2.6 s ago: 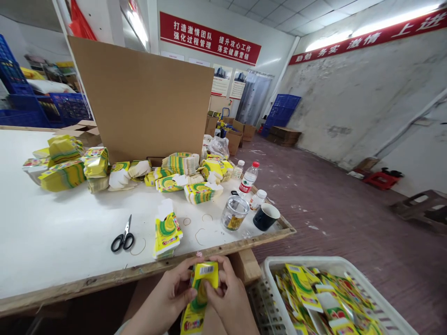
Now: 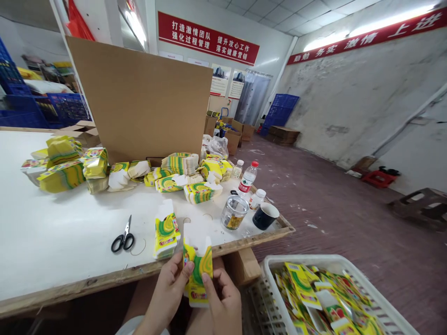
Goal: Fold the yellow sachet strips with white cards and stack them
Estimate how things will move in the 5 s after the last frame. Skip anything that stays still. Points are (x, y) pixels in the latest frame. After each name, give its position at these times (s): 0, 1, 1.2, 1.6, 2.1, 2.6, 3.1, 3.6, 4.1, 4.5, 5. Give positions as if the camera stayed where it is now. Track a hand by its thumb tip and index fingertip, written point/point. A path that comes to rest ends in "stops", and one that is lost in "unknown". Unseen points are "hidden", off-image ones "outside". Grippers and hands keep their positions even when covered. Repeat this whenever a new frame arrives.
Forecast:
yellow sachet with white card: (198, 270) (200, 278) (200, 283) (200, 285) (211, 286) hidden hidden hidden hidden hidden hidden
yellow sachet with white card: (166, 229) (166, 229) (166, 229) (166, 229) (166, 229) (167, 229) (178, 229) (178, 261) (189, 267) (193, 289) (194, 282)
left hand: (195, 263)/(195, 249) (200, 274)/(204, 252) (200, 277)/(205, 251) (203, 280)/(205, 251) (208, 276)/(211, 251) (169, 245)/(177, 241) (169, 243)/(170, 228) (176, 251)/(183, 240) (188, 265)/(186, 238) (193, 285)/(195, 245) (195, 279)/(201, 252)
right hand: (204, 274)/(201, 280) (215, 266)/(211, 253) (207, 267)/(210, 250) (203, 270)/(206, 253) (225, 264)/(226, 259) (227, 257)/(223, 261) (186, 234)/(187, 236) (189, 260)/(189, 256) (201, 266)/(207, 243) (210, 261)/(207, 265) (203, 268)/(203, 252)

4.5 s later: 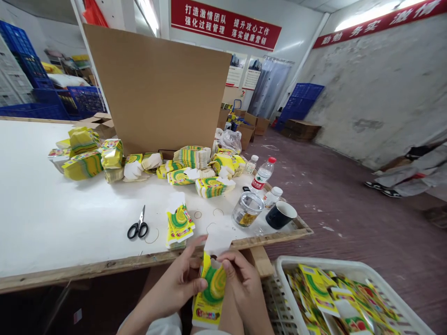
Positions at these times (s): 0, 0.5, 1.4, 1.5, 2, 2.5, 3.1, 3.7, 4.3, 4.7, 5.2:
yellow sachet with white card: (211, 287) (210, 279) (263, 260) (337, 281) hidden hidden hidden hidden hidden hidden hidden
yellow sachet with white card: (180, 221) (180, 221) (180, 221) (181, 220) (195, 226) (195, 258) (204, 264) (213, 287) (212, 283) stops
left hand: (209, 281)/(210, 241) (210, 274)/(215, 248) (204, 256)/(203, 231) (189, 243)/(187, 222) (181, 236)/(180, 219) (191, 261)/(203, 244) (201, 260)/(192, 234) (213, 282)/(215, 252) (216, 278)/(220, 247) (216, 274)/(220, 246) (213, 274)/(221, 247)
right hand: (226, 259)/(222, 262) (216, 263)/(216, 247) (278, 270)/(285, 264) (312, 286)/(321, 283) (204, 228)/(207, 225) (206, 259)/(205, 254) (216, 264)/(223, 242) (241, 260)/(237, 252) (217, 271)/(218, 251) (217, 268)/(221, 251) (215, 269)/(216, 249)

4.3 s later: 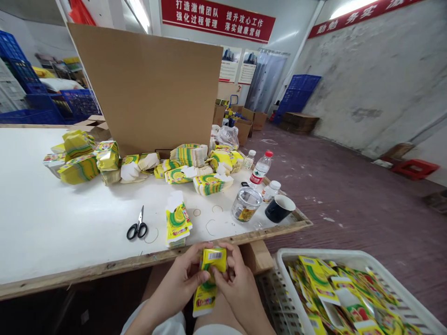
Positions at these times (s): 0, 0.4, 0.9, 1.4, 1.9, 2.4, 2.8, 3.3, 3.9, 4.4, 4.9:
yellow sachet with white card: (210, 279) (211, 277) (209, 278) (214, 282) (365, 330) hidden hidden hidden hidden hidden hidden
yellow sachet with white card: (177, 220) (177, 220) (177, 220) (177, 220) (183, 223) (190, 244) (193, 251) (200, 285) (200, 274) (201, 272) outside
yellow sachet with white card: hidden hidden hidden hidden hidden (166, 219) (166, 219) (166, 219) (166, 219) (166, 219) (181, 222)
left hand: (214, 273)/(217, 243) (214, 270)/(217, 242) (211, 270)/(218, 243) (220, 277)/(223, 250) (187, 240)/(192, 226) (183, 236)/(191, 223) (192, 241)/(198, 236) (203, 273)/(206, 248) (201, 266)/(208, 240) (206, 263)/(207, 243) (192, 244)/(194, 225)
right hand: (215, 267)/(217, 247) (215, 264)/(219, 247) (214, 265)/(214, 245) (222, 261)/(218, 251) (230, 250)/(228, 247) (203, 244)/(203, 240) (203, 255)/(203, 259) (217, 261)/(211, 266) (210, 259)/(211, 242) (211, 256)/(209, 243) (219, 236)/(223, 230)

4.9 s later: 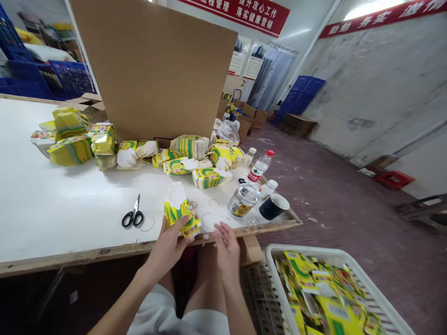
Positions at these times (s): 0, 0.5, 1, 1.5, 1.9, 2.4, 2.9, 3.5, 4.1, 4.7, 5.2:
yellow sachet with white card: (183, 214) (194, 237) (200, 247) (202, 248) (213, 260) (223, 264) (221, 263) (223, 270) hidden hidden hidden
yellow sachet with white card: hidden (177, 211) (177, 211) (177, 211) (177, 211) (177, 211) (177, 211) (177, 211) (186, 216) (200, 252) (204, 247)
left hand: (190, 235)/(192, 217) (186, 230)/(194, 221) (197, 242)/(202, 227) (199, 236)/(198, 233) (203, 252)/(205, 231) (212, 260)/(218, 241) (213, 257)/(220, 234) (217, 261)/(220, 239) (188, 234)/(195, 223) (197, 247)/(207, 232) (202, 243)/(196, 218)
right hand: (217, 229)/(221, 223) (203, 236)/(201, 233) (204, 250)/(202, 245) (204, 250)/(203, 258) (220, 251)/(219, 233) (232, 243)/(224, 236) (219, 252)/(217, 237) (223, 248)/(218, 239) unknown

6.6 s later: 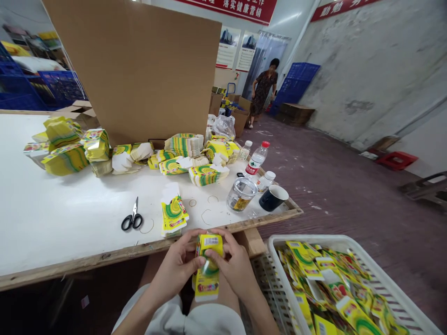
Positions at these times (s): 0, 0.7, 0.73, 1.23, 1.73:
yellow sachet with white card: (208, 266) (215, 265) (216, 265) (217, 266) (222, 270)
left hand: (209, 256)/(208, 229) (217, 259)/(218, 233) (217, 259)/(218, 233) (220, 260)/(219, 232) (222, 262)/(222, 236)
right hand: (209, 247)/(209, 233) (217, 251)/(215, 234) (217, 251)/(215, 234) (219, 251)/(216, 236) (227, 247)/(224, 239)

